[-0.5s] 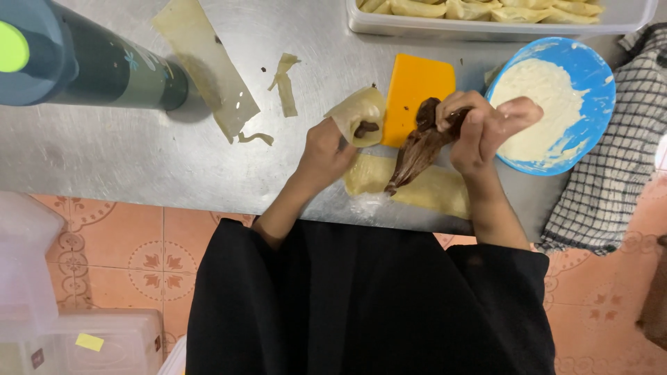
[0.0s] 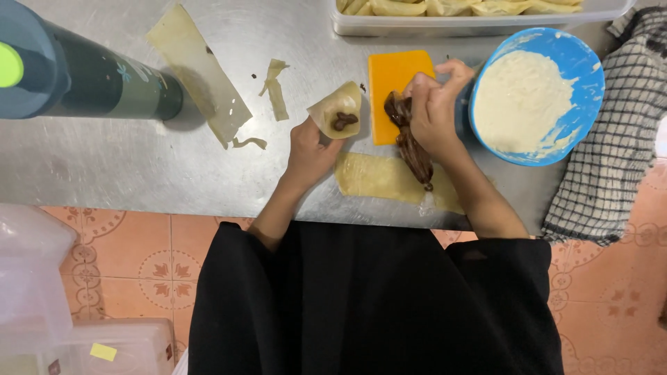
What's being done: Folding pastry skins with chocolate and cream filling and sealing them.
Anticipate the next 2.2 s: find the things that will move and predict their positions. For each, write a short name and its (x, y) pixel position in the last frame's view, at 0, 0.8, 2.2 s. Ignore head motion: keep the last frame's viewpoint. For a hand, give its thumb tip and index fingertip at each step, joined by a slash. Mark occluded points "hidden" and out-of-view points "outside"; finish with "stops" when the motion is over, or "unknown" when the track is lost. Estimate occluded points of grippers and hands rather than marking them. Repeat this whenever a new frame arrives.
pastry skin cone with chocolate filling: (339, 112) (342, 119) (417, 143)
chocolate piping bag: (409, 141) (411, 112) (411, 112)
left hand: (350, 131)/(343, 111) (360, 144)/(347, 119) (390, 187)/(382, 165)
right hand: (419, 77)/(436, 68) (430, 134)/(434, 125) (440, 165)/(436, 137)

